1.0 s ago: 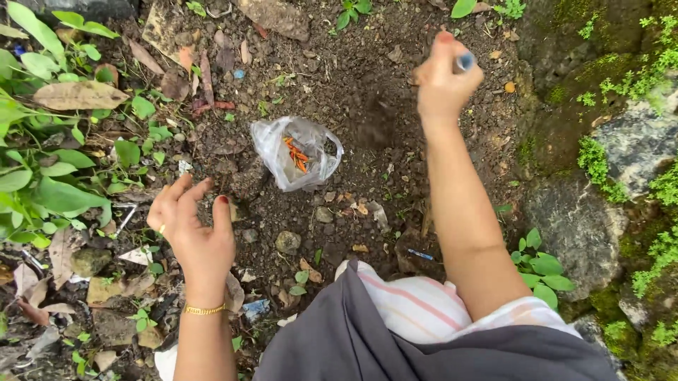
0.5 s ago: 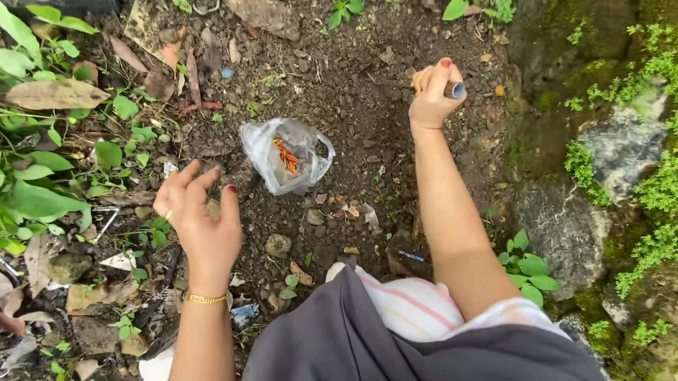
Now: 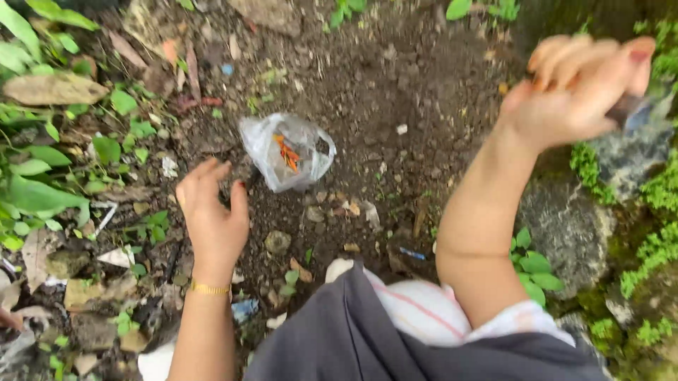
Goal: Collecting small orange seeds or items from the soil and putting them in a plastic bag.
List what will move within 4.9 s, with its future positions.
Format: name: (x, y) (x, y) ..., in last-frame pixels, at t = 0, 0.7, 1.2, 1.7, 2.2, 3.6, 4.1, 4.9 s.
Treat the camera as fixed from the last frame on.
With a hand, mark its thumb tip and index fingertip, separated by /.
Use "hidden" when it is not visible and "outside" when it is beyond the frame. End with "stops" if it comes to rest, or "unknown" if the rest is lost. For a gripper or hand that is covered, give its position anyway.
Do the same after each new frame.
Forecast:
metal digging tool with blue-tipped handle: (593, 101) (534, 103) (495, 61) (490, 88) (435, 99) (429, 192) (435, 188) (418, 184)
left hand: (238, 184)/(226, 167) (243, 184)/(233, 170) (248, 194)/(239, 178) (247, 193)/(238, 178) (235, 200)/(226, 185) (217, 206)/(217, 208) (237, 208)/(231, 197) (289, 188)/(286, 165)
right hand: (614, 52)/(566, 83) (572, 66)/(541, 92) (538, 40)/(504, 57) (526, 70)/(498, 86) (476, 79)/(466, 97) (484, 184)/(465, 197) (483, 172)/(474, 181) (446, 173)/(440, 190)

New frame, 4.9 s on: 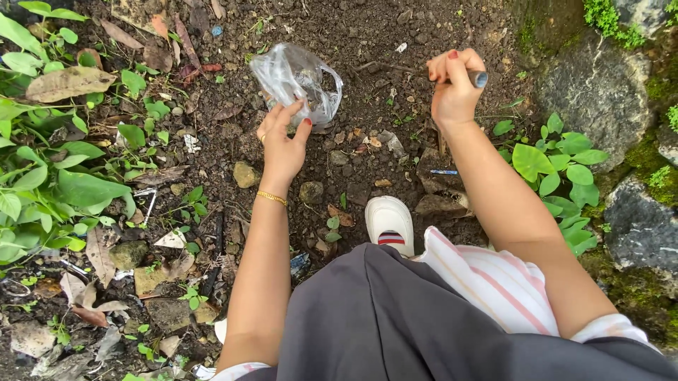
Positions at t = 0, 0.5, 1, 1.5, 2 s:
metal digging tool with blue-tipped handle: (429, 72) (431, 69) (434, 65) (436, 62) (430, 123)
clear plastic bag with orange pieces: (298, 85) (248, 89) (233, 91) stops
left hand: (308, 124)/(298, 104) (249, 124)/(236, 105) (236, 139)/(212, 122) (248, 143)/(242, 142) (304, 145)/(294, 125)

